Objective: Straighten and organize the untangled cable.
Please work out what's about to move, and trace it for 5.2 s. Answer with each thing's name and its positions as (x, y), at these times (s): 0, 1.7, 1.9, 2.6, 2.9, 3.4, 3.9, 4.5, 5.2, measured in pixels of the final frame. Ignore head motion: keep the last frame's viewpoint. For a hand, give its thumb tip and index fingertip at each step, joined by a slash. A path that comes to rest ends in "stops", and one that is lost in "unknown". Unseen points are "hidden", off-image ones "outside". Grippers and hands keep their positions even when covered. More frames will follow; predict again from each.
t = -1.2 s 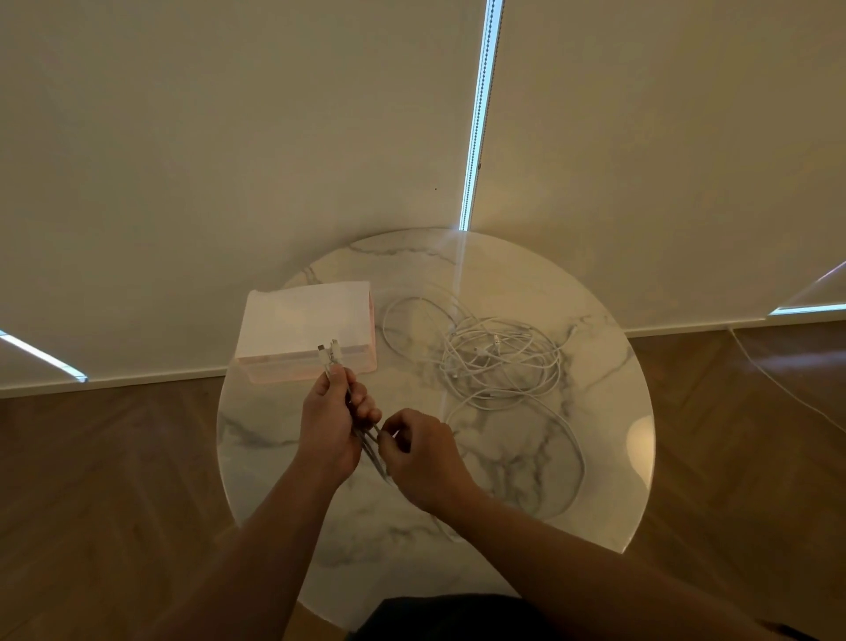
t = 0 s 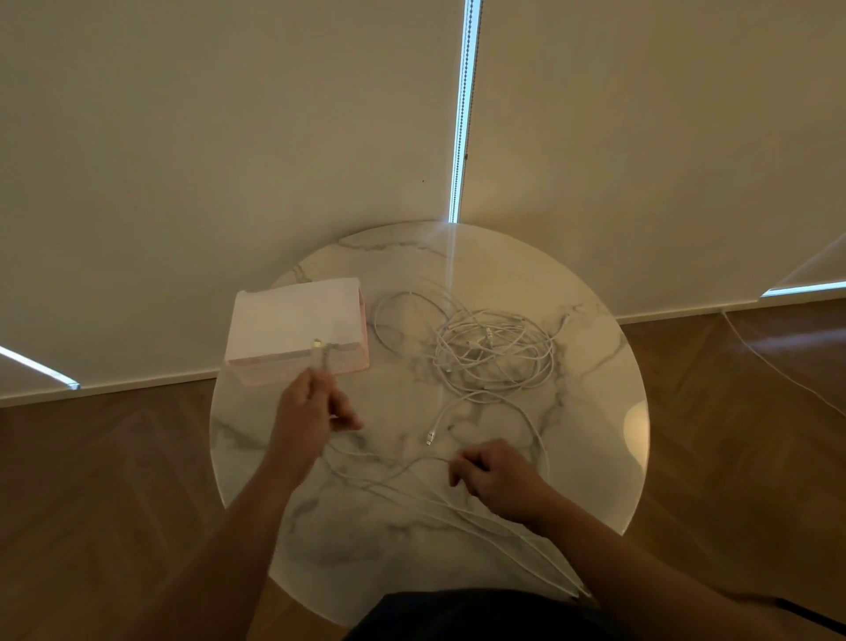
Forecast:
bundle of straight white cables: (390, 489) (385, 482) (395, 486) (403, 474) (369, 452) (386, 463) (386, 451) stops
right hand: (453, 462)/(454, 489) (557, 525)/(571, 555) (554, 528)/(558, 549) (506, 458)/(504, 449) (379, 440)/(375, 437) (417, 490)/(430, 479) (430, 496)/(458, 512) (512, 518)/(543, 530) (557, 535)/(575, 542)

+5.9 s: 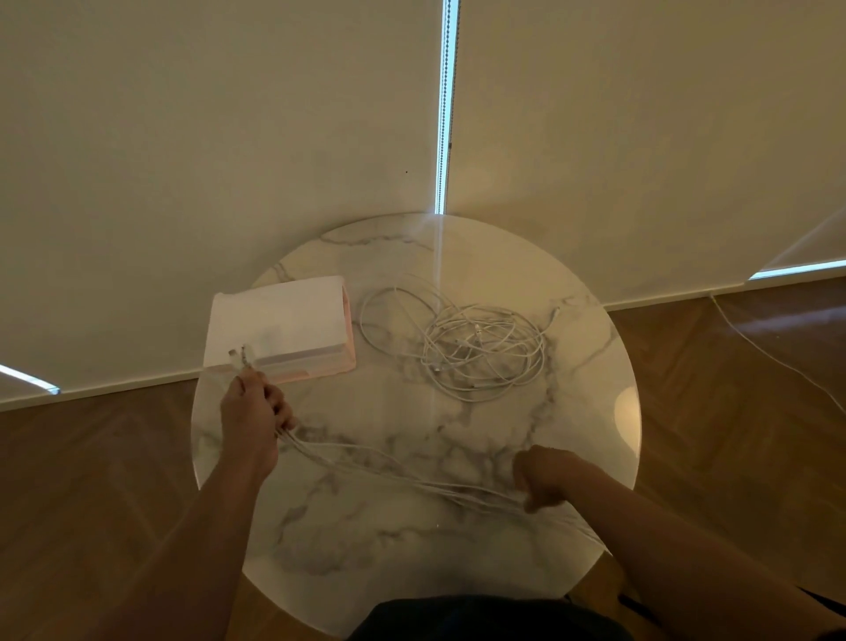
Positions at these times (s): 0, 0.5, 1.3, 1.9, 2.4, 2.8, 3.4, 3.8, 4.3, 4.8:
bundle of straight white cables: (397, 478) (402, 476) (410, 475) (408, 477) (416, 478) stops
left hand: (250, 368)/(267, 385) (285, 361)/(301, 382) (300, 365)/(310, 386) (298, 375)/(308, 395) (304, 369)/(316, 392) (309, 370)/(318, 393) stops
right hand: (527, 503)/(522, 475) (519, 358)/(514, 365) (511, 353)/(524, 369) (500, 370)/(501, 368) (538, 267)/(533, 267) (512, 264)/(513, 267) (492, 339)/(495, 337) (506, 311)/(485, 312) (505, 297)/(503, 280) (476, 388)/(498, 402)

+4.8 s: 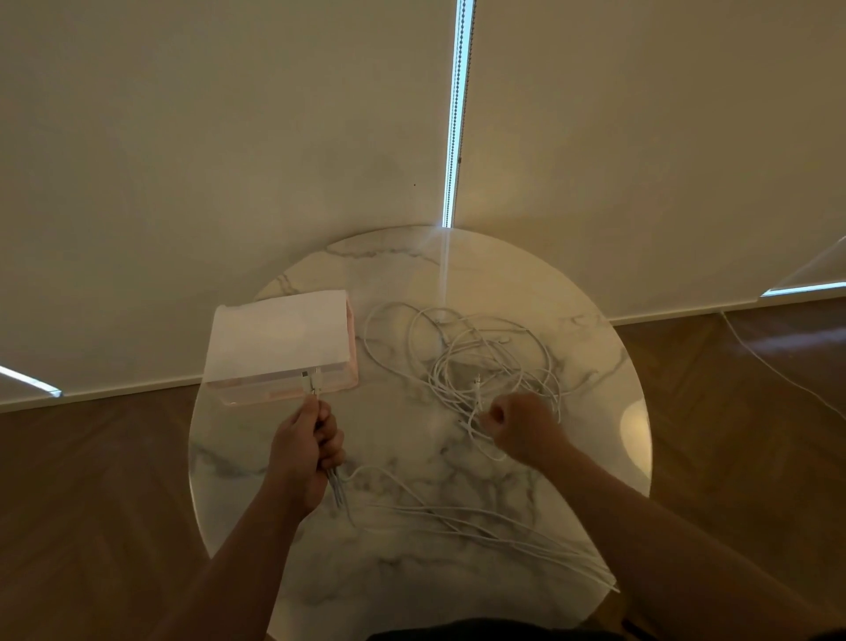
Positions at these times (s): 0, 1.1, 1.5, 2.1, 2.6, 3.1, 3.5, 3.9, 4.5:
bundle of straight white cables: (416, 514) (407, 513) (410, 514) (413, 510) (411, 507) (420, 499) (427, 503) stops
tangled pile of white cables: (486, 374) (480, 377) (482, 379) (482, 379) (482, 379) (479, 374) (484, 373) (482, 368) (480, 351)
left hand: (315, 395)/(324, 421) (354, 389)/(378, 410) (381, 383)/(390, 407) (323, 375)/(332, 397) (300, 374)/(309, 391) (319, 381)/(331, 399) (347, 380)/(355, 402) (343, 377)/(353, 398) (337, 380)/(347, 401)
right hand: (482, 413)/(504, 429) (400, 426)/(395, 427) (395, 429)/(388, 435) (433, 452)/(438, 465) (441, 446)/(437, 459) (488, 412)/(488, 407) (500, 443)/(497, 433) (482, 341)/(497, 330) (502, 310)/(491, 315)

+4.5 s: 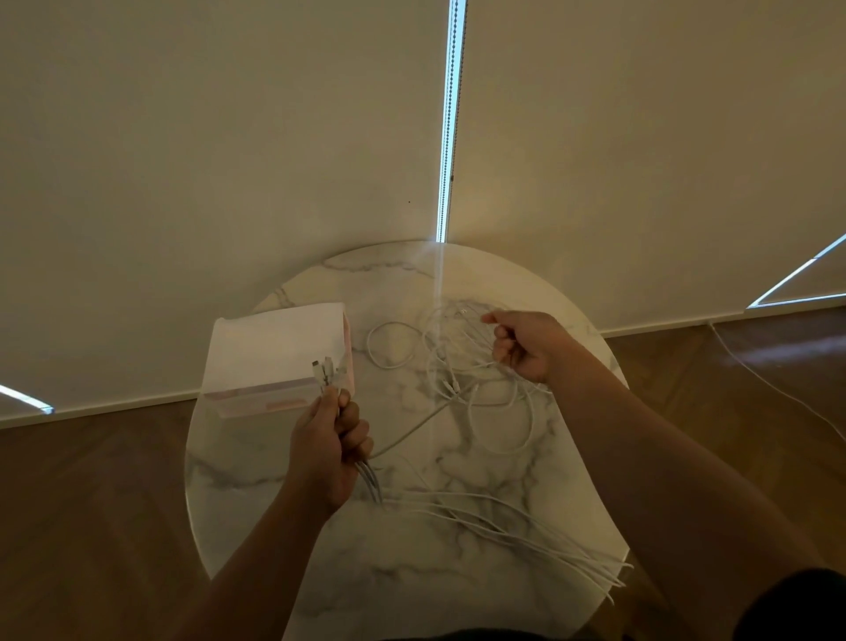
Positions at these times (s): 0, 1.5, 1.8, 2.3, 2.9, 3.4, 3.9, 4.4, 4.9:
bundle of straight white cables: (426, 505) (423, 508) (421, 508) (415, 507) (382, 508) (384, 512) (388, 512) (395, 525) (412, 544)
left hand: (335, 387)/(345, 407) (326, 399)/(337, 420) (327, 400)/(337, 421) (312, 398)/(323, 417) (308, 387)/(330, 405) (322, 386)/(337, 401) (296, 385)/(312, 402) (231, 401)/(238, 417) (379, 404)/(382, 429)
right hand: (495, 320)/(483, 324) (502, 260)/(487, 255) (503, 265)/(482, 264) (565, 388)/(569, 396) (375, 477)/(374, 473) (383, 474)/(386, 476) (404, 488)/(417, 514) (521, 473)/(524, 494) (401, 455)/(408, 485)

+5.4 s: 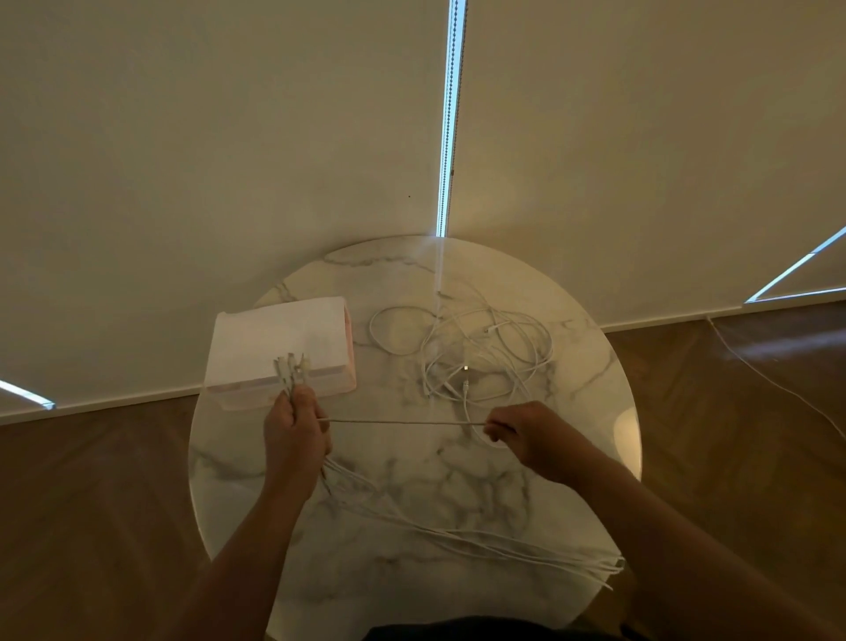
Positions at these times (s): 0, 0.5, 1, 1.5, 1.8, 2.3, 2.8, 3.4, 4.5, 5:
bundle of straight white cables: (403, 522) (398, 503) (401, 504) (401, 505) (403, 503) (378, 475) (391, 478) (390, 480) (366, 465) (388, 484)
left hand: (301, 384)/(319, 409) (269, 381)/(285, 398) (278, 387)/(292, 405) (276, 384)/(300, 395) (276, 376)/(293, 395) (274, 364)/(292, 382) (244, 372)/(259, 388) (224, 379)/(234, 388) (209, 373)/(216, 383) (224, 391)/(234, 400)
right hand: (487, 426)/(495, 440) (545, 408)/(545, 406) (528, 393)/(525, 400) (611, 552)/(615, 552) (601, 481)/(595, 470) (408, 473)/(410, 476) (476, 494)/(491, 506) (517, 473)/(538, 497) (446, 500)/(485, 513) (519, 528)/(540, 512)

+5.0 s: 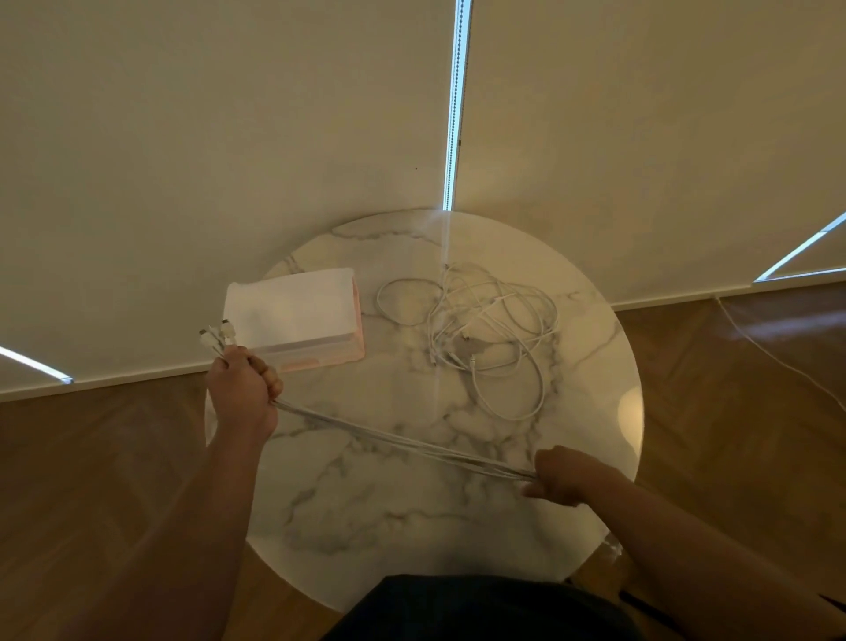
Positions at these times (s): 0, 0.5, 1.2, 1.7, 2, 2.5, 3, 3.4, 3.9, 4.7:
bundle of straight white cables: (397, 441) (404, 453) (411, 459) (419, 466) (416, 469) (415, 471) (412, 472) (412, 473) (408, 464) (418, 482)
left hand: (238, 351)/(249, 359) (260, 356)/(273, 370) (302, 353)/(318, 362) (353, 354)/(372, 363) (375, 356)/(395, 374) (384, 361)/(388, 381) (378, 362)/(392, 379) (370, 360)/(380, 378) (294, 368)/(307, 381) (390, 366)/(402, 387)
right hand: (522, 485)/(543, 472) (560, 506)/(567, 480) (501, 407)/(501, 410) (470, 400)/(465, 404) (431, 411)/(427, 416) (423, 417)/(418, 421) (415, 424)/(411, 442) (413, 430)/(426, 460) (490, 436)/(489, 442) (431, 398)/(431, 404)

